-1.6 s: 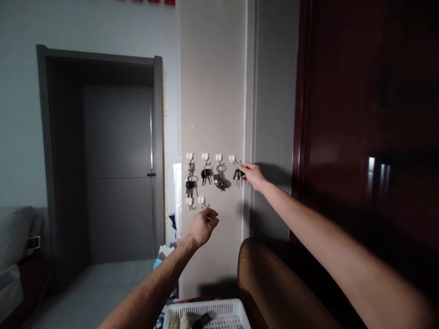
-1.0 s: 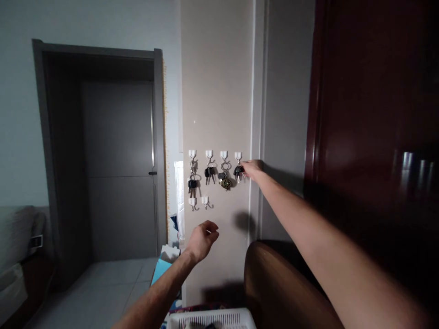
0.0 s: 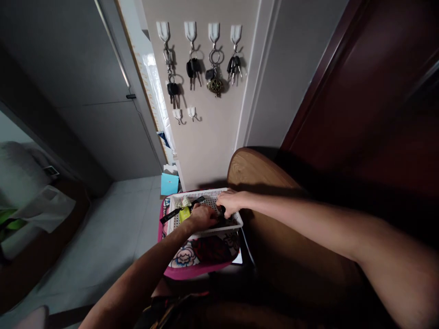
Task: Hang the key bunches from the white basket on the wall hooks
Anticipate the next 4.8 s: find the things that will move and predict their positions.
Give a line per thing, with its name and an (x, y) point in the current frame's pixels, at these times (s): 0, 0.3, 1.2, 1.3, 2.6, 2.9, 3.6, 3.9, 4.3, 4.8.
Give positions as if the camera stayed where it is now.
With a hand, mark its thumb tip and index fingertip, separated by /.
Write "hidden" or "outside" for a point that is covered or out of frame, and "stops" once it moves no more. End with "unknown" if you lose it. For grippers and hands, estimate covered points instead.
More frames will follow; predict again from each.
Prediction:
small bunch of black keys: (215, 218) (217, 218) (200, 180) (195, 162) (182, 134) stops
black car key fob bunch: (226, 210) (226, 210) (226, 210) (226, 210) (226, 210) (226, 210) (214, 195) (212, 185) (208, 178) (211, 195)
left hand: (215, 222)/(217, 222) (217, 221)/(219, 222) (200, 173)/(201, 176) (193, 153)/(194, 155) (205, 187)/(207, 185) (212, 217)/(216, 212) (217, 215)/(216, 209) (210, 201)/(209, 202) (201, 184)/(200, 187) (212, 185)/(209, 184)
right hand: (227, 219)/(223, 210) (227, 219)/(223, 211) (211, 193)/(211, 196) (213, 194)/(211, 197) (225, 202)/(220, 200) (233, 220)/(223, 208) (212, 196)/(213, 192) (210, 180)/(212, 178) (211, 172)/(212, 171) (211, 182)/(211, 184)

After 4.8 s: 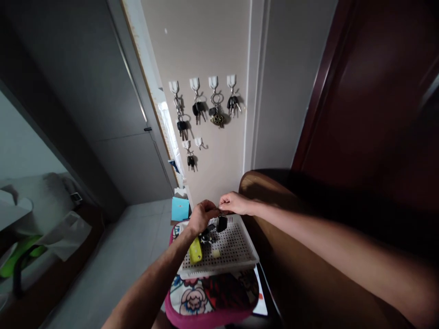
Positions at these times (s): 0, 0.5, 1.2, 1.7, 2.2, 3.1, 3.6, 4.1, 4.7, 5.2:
black car key fob bunch: (221, 223) (219, 203) (207, 172) (201, 162) stops
key bunch with yellow tag and black strap: (195, 249) (195, 249) (195, 249) (195, 249) (195, 249) (202, 259) (206, 246) stops
left hand: (221, 212)/(218, 211) (216, 195)/(215, 195) (204, 161)/(205, 163) (197, 151)/(199, 151) (203, 202)/(206, 200) (210, 245)/(217, 241) (194, 228)/(199, 227) (194, 231)/(201, 231) (194, 199)/(190, 183) (176, 152)/(142, 118)
right hand: (220, 209)/(221, 211) (221, 188)/(221, 191) (223, 190)/(220, 192) (223, 199)/(220, 203) (229, 210)/(226, 212) (233, 218)/(231, 219) (237, 219)/(233, 219) (237, 217)/(231, 214) (221, 180)/(213, 161) (239, 128)/(261, 87)

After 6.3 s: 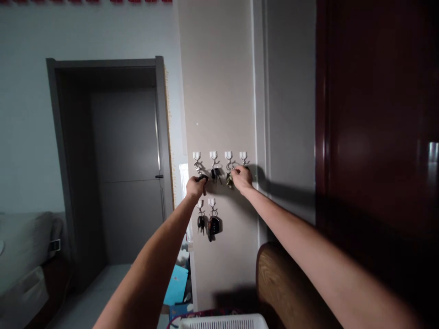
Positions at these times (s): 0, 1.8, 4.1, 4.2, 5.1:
bunch of black-headed keys on a ring: (215, 174) (216, 307) hidden hidden hidden
fanned bunch of black and silver keys: (245, 172) (245, 172) (221, 233) (229, 295) hidden
left hand: (205, 179)/(204, 180) (215, 317)/(216, 301) outside unknown
right hand: (232, 171)/(231, 171) (224, 294)/(220, 291) (226, 233)/(223, 233) (230, 284)/(226, 284) outside

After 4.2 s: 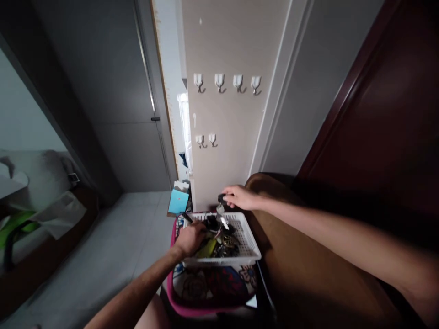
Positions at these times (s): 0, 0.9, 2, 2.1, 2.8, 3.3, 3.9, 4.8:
long key bunch with metal clip: hidden hidden (218, 218) (216, 216) (220, 200) (217, 191) (211, 146) (199, 114)
right hand: (224, 196)/(221, 197) (235, 235)/(231, 233) (226, 217)/(221, 213) (224, 214)/(220, 210) (222, 201)/(221, 199) (222, 198)/(220, 196) (213, 138)/(211, 141) (202, 112)/(204, 112)

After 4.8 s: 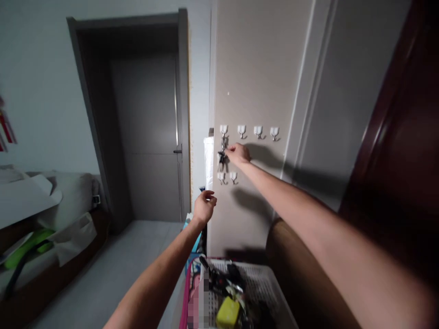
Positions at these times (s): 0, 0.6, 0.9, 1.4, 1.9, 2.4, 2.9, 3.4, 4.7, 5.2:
bunch of black-headed keys on a ring: hidden hidden (230, 273) (228, 251) (244, 249) (251, 206) (245, 148) stops
left hand: (215, 201)/(215, 195) (240, 300)/(242, 292) (231, 278)/(230, 262) (227, 248)/(228, 252) (242, 247)/(243, 252) (245, 217)/(245, 212) (234, 190)/(235, 185) (226, 195)/(226, 191) (232, 290)/(235, 287) (246, 309)/(248, 300)
right hand: (225, 153)/(227, 152) (256, 308)/(253, 303) (252, 309)/(252, 304) (248, 276)/(244, 273) (245, 251)/(239, 248) (249, 198)/(248, 201) (243, 142)/(241, 144) (244, 137)/(242, 138) (262, 325)/(251, 312) (264, 317)/(260, 309)

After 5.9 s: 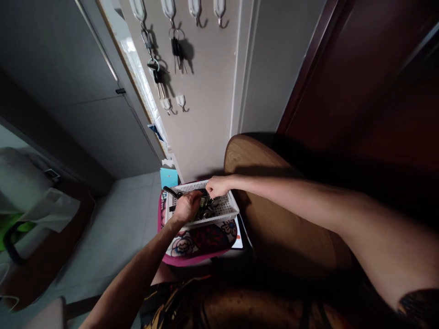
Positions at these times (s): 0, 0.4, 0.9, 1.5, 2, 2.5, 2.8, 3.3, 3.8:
fanned bunch of black and silver keys: (206, 198) (207, 191) (201, 183) (198, 175) (197, 167) (194, 157) (197, 155) (217, 103) (203, 40)
left hand: (199, 199)/(203, 195) (198, 198)/(201, 192) (204, 188)/(206, 185) (197, 179)/(194, 174) (193, 169)/(189, 167) (191, 158)/(189, 159) (192, 155)/(190, 158) (194, 160)/(193, 158) (201, 136)/(201, 132)
right hand: (213, 197)/(213, 198) (210, 188)/(210, 189) (206, 177)/(204, 176) (207, 178)/(203, 178) (202, 164)/(201, 165) (199, 162)/(199, 159) (202, 156)/(203, 158) (217, 91)/(217, 96) (200, 22)/(201, 28)

